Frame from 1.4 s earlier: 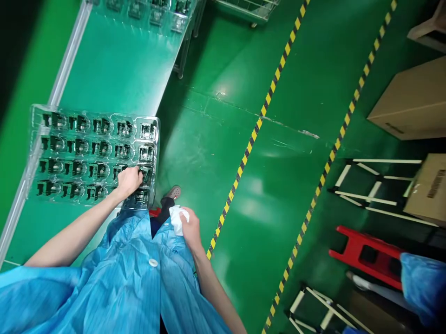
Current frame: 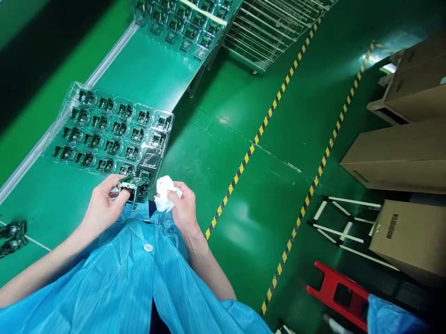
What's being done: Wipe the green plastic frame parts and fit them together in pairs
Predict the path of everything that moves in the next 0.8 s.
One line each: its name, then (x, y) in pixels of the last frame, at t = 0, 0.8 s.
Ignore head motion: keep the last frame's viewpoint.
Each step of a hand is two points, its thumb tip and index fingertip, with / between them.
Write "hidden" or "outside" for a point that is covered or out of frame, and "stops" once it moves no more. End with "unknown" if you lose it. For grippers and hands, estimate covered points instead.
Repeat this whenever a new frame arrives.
white wiping cloth: (165, 193) (199, 210)
green plastic frame part: (132, 188) (127, 165)
left hand: (127, 188)/(131, 186) (137, 164)/(132, 171)
right hand: (164, 189)/(165, 186) (199, 198)/(201, 200)

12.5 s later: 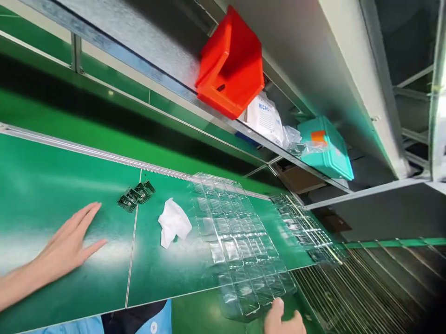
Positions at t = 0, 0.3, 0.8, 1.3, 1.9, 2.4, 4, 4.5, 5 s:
white wiping cloth: (174, 223) (174, 223) (174, 223) (174, 223) (174, 223) (174, 223) (93, 239) (150, 228) (181, 222)
green plastic frame part: (130, 199) (133, 196) (96, 231) (94, 239) (89, 248) (95, 253) hidden (94, 223) (97, 232)
green plastic frame part: (144, 191) (144, 191) (122, 228) (116, 238) (120, 235) (120, 245) (127, 230) stops
left hand: (102, 234)/(100, 202) (136, 202)/(134, 184) (88, 233)/(94, 204) (89, 228)/(91, 228) (83, 259)/(86, 224) (89, 265)/(94, 231) unknown
right hand: (264, 273)/(285, 271) (166, 200)/(169, 178) (124, 238)/(131, 214) (113, 254)/(120, 223) (111, 260)/(132, 216) (121, 256)/(120, 230) (95, 258)/(83, 253) unknown

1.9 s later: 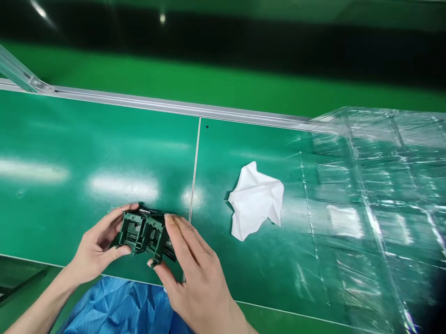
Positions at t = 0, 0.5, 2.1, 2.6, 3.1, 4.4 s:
white wiping cloth: (255, 199) (255, 199) (131, 229) (214, 221) (277, 215) (257, 226)
green plastic frame part: (135, 232) (138, 242) hidden (134, 206) (133, 222) (152, 265)
green plastic frame part: (159, 238) (159, 254) (177, 220) (177, 220) (177, 220) (184, 256)
left hand: (130, 241)/(128, 205) (131, 255)/(136, 214) unknown
right hand: (156, 257)/(174, 215) (160, 270)/(161, 228) (119, 270)/(113, 253) unknown

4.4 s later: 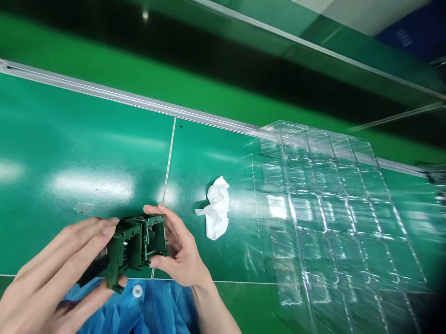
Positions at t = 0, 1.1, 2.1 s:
green plastic frame part: (124, 250) (119, 240) (116, 253)
green plastic frame part: (155, 238) (148, 244) (146, 260)
left hand: (105, 269)/(108, 233) (113, 251)/(107, 216) (110, 265)/(107, 228)
right hand: (148, 270)/(161, 205) (146, 260)/(153, 216) (136, 298)/(153, 232)

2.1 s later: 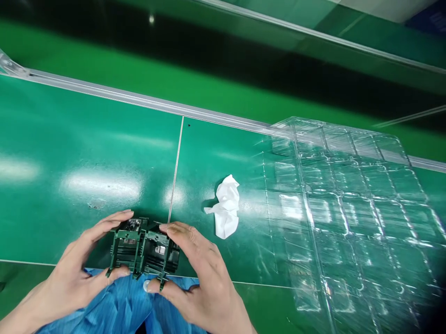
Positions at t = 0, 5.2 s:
right hand: (148, 290)/(164, 227) (142, 257)/(136, 241)

